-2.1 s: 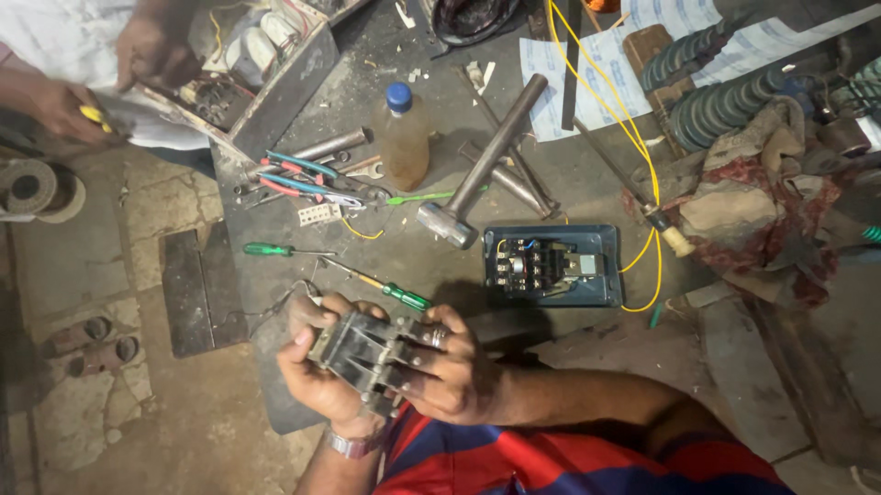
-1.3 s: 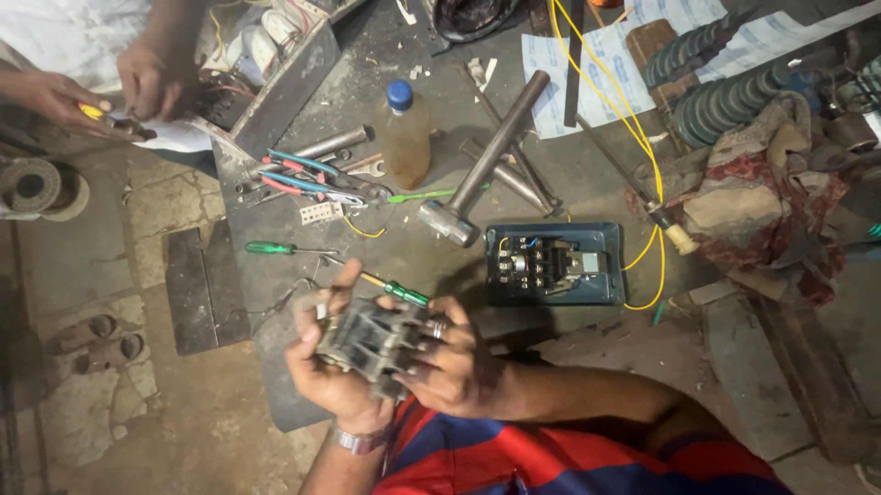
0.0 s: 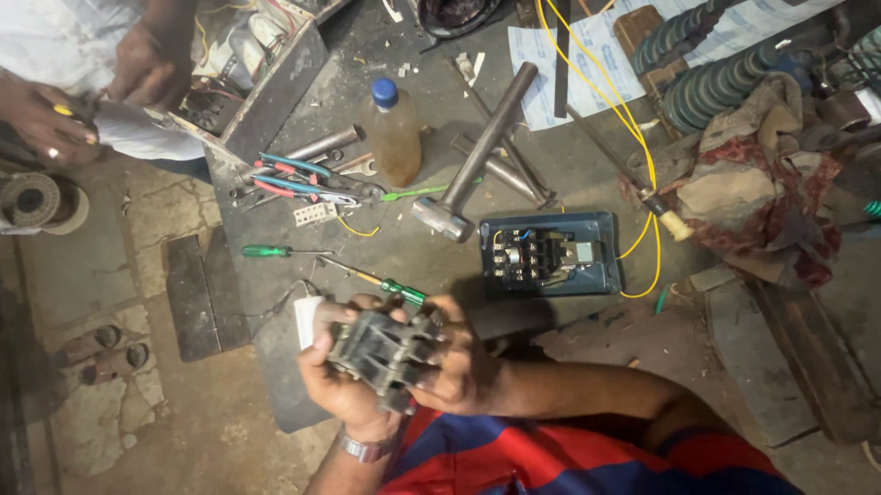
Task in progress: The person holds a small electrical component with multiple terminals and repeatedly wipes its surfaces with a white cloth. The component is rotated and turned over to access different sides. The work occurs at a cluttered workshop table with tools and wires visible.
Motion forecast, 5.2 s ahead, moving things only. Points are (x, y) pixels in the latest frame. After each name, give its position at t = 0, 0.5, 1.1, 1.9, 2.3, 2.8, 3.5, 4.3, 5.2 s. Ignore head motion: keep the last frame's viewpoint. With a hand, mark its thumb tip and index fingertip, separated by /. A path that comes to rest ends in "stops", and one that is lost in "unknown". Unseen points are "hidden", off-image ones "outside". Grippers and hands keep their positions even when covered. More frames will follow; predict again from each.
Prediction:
black multi-terminal contactor component: (384, 356) (375, 348) (379, 348) (368, 347) (382, 346) (365, 344) (332, 362) (268, 365) (284, 376)
left hand: (313, 337)/(344, 318) (307, 337)/(333, 327) (303, 334)/(331, 322) (301, 337)/(328, 328) (305, 337)/(335, 318) (293, 342)/(323, 323) (252, 367)/(279, 344) (191, 363)/(220, 334) (188, 393)/(221, 357)
right hand: (401, 386)/(397, 377) (402, 389)/(396, 376) (402, 387)/(395, 373) (388, 381)/(394, 372) (403, 380)/(392, 369) (395, 378)/(385, 371) (350, 387)/(328, 386) (328, 370)/(322, 358) (335, 389)/(291, 394)

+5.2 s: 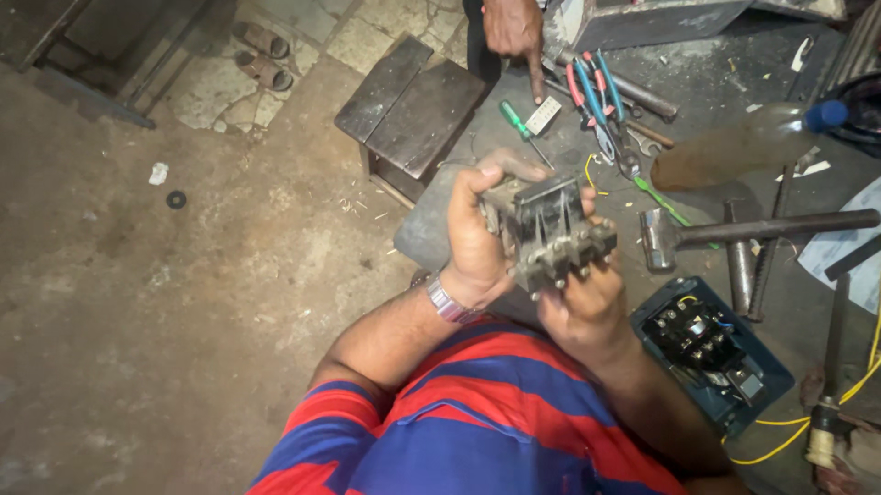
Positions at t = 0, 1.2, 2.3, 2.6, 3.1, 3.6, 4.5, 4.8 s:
black multi-terminal contactor component: (551, 231) (559, 221) (551, 235) (549, 235) (517, 227) (584, 290) (591, 282) (570, 283)
left hand: (489, 169)/(535, 172) (493, 165)/(537, 171) (502, 177)/(543, 187) (502, 175)/(540, 188) (483, 160)/(540, 173) (525, 188)/(574, 230) (522, 206)/(570, 228) (508, 209)/(551, 227)
right hand: (550, 276)/(538, 247) (545, 274)/(530, 253) (542, 266)/(537, 253) (540, 267)/(536, 255) (591, 236)/(590, 226) (611, 319)/(625, 297) (550, 307)/(552, 290) (598, 293)/(609, 277)

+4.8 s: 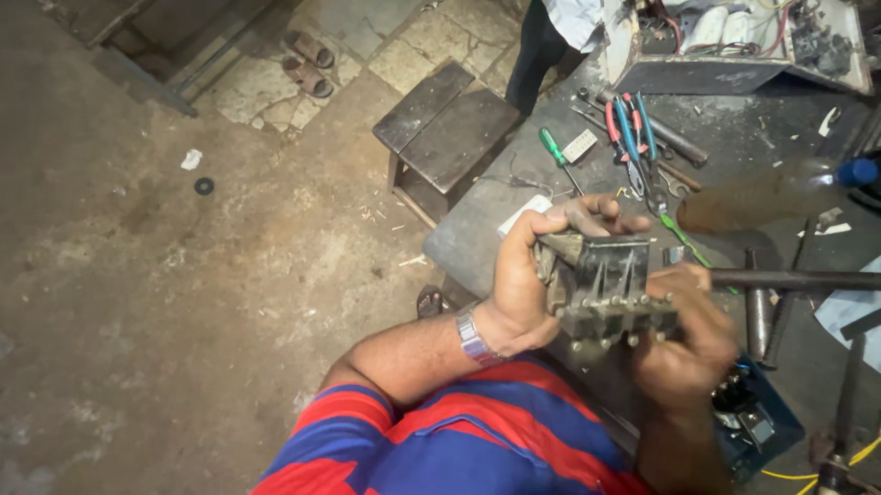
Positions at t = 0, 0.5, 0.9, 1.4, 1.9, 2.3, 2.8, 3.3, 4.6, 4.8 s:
black multi-terminal contactor component: (606, 292) (595, 324) (628, 292) (671, 253) (650, 236) (630, 232) (594, 244) (559, 217) (596, 237) (605, 253)
small grayish-white wiping cloth: hidden hidden hidden hidden hidden hidden (619, 319) (619, 319) (586, 308) (573, 294)
left hand: (553, 216)/(593, 236) (590, 252)/(606, 262) (603, 247)/(614, 250) (601, 235)/(612, 248) (592, 225)/(659, 269) (571, 212)/(649, 223) (555, 206)/(590, 228) (526, 184)/(568, 180) (562, 203)/(592, 186) (565, 208)/(599, 209)
right hand: (630, 306)/(642, 293) (620, 330)/(585, 270) (645, 307)/(648, 252) (673, 279)/(703, 226) (649, 252)/(690, 209) (626, 260)/(666, 208) (599, 274)/(637, 243) (636, 291)/(657, 306) (602, 276)/(606, 266) (574, 269)/(581, 251)

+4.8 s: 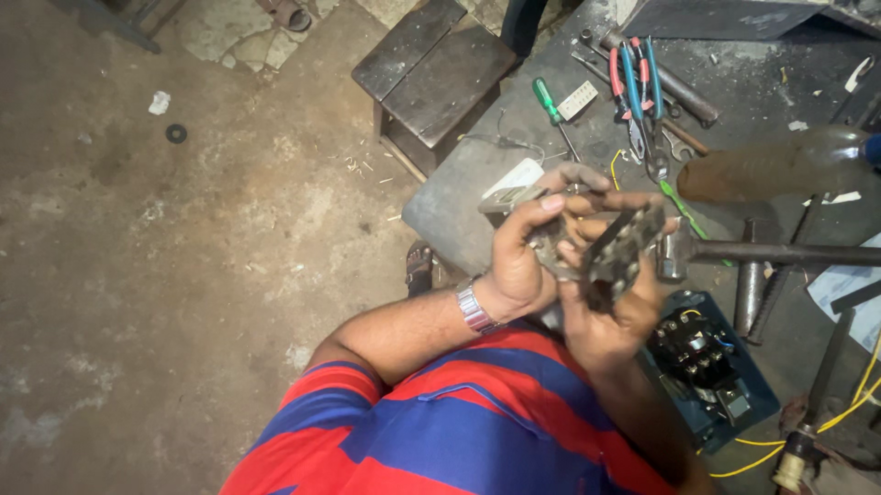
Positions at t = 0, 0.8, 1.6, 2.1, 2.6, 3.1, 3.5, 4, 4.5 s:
black multi-terminal contactor component: (595, 247) (602, 253) (614, 268) (632, 263) (701, 341) (744, 394) (744, 372) (650, 298) (611, 262)
small grayish-white wiping cloth: (553, 316) (585, 298) (564, 332) hidden hidden hidden hidden hidden hidden
left hand: (552, 195)/(592, 195) (561, 194)/(595, 196) (586, 272)/(664, 210) (581, 197)/(668, 209) (705, 249)/(730, 319) (793, 318)/(774, 392) (795, 315)/(766, 359) (671, 211)/(676, 266) (566, 178)/(612, 215)
right hand: (559, 264)/(568, 246) (547, 300)/(567, 236) (601, 311)/(586, 281) (592, 305)/(600, 278) (650, 352)/(679, 338) (685, 427)/(737, 424) (697, 397)/(772, 395) (591, 349)/(649, 301) (555, 312)/(582, 238)

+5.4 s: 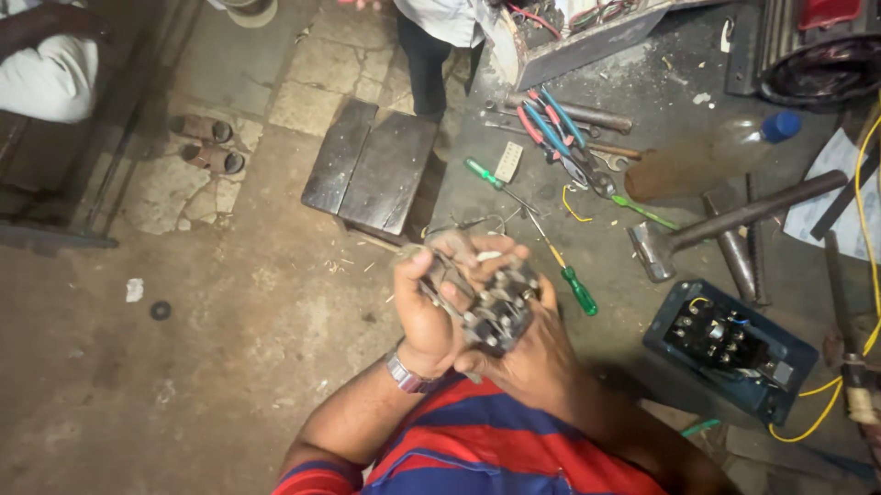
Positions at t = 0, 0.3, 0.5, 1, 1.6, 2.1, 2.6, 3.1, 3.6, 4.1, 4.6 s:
black multi-terminal contactor component: (485, 302) (526, 326) (575, 342) (640, 361) (656, 367) (632, 364) (651, 374) (658, 387) (649, 376) (629, 360) (636, 380)
small grayish-white wiping cloth: hidden hidden hidden (646, 443) (658, 413) (631, 413) (633, 422) (643, 424) (648, 422) (631, 416) (635, 419)
left hand: (420, 252)/(464, 267) (457, 276)/(505, 284) (501, 292)/(549, 298) (571, 319)/(626, 312) (585, 327)/(642, 326) (558, 335)/(617, 328) (558, 344)/(613, 362) (602, 364)/(631, 351) (593, 354)/(624, 344) (583, 343)/(618, 338) (573, 340)/(607, 342)
right hand: (454, 367)/(452, 288) (503, 391)/(494, 308) (547, 406)/(534, 317) (641, 436)/(607, 358) (638, 437)/(618, 361) (620, 440)/(594, 363) (622, 449)/(603, 372) (623, 443)/(603, 367) (632, 449)/(606, 371) (613, 437)/(591, 358) (617, 444)/(593, 367)

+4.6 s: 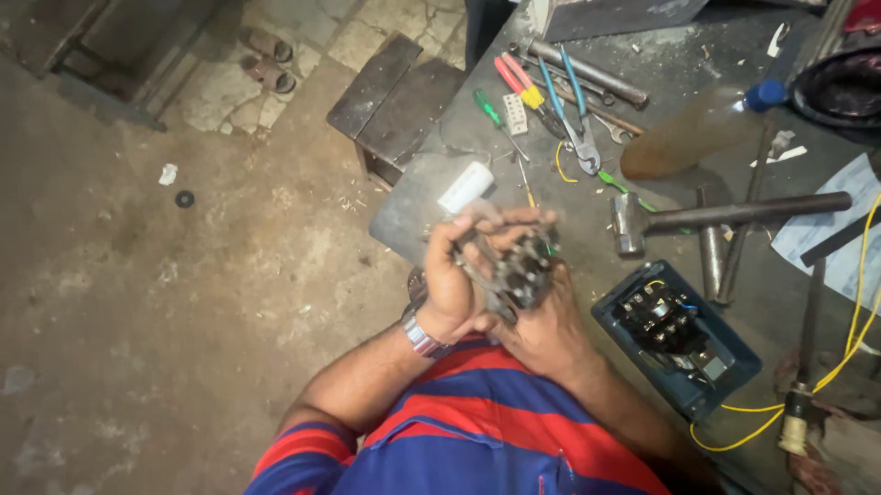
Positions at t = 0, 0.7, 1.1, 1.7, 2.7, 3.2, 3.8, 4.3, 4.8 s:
black multi-terminal contactor component: (509, 271) (509, 260) (522, 277) (530, 281) (540, 295) (524, 290) (477, 251) (467, 216) (495, 240)
small grayish-white wiping cloth: (498, 308) (501, 310) (503, 315) (512, 321) (504, 373) (496, 366) (525, 340) (576, 329) (555, 346)
left hand: (461, 215)/(493, 226) (465, 217)/(491, 229) (471, 222)/(501, 229) (482, 233)/(510, 241) (487, 246)/(509, 251) (469, 244)/(496, 248) (434, 212)/(478, 207) (432, 192)/(493, 176) (426, 204)/(477, 207)
right hand: (473, 324)/(477, 253) (474, 325)/(471, 255) (479, 324)/(478, 256) (485, 330)/(484, 263) (497, 336)/(496, 274) (499, 320)/(487, 275) (528, 335)/(504, 308) (607, 276)/(575, 283) (557, 289)/(557, 283)

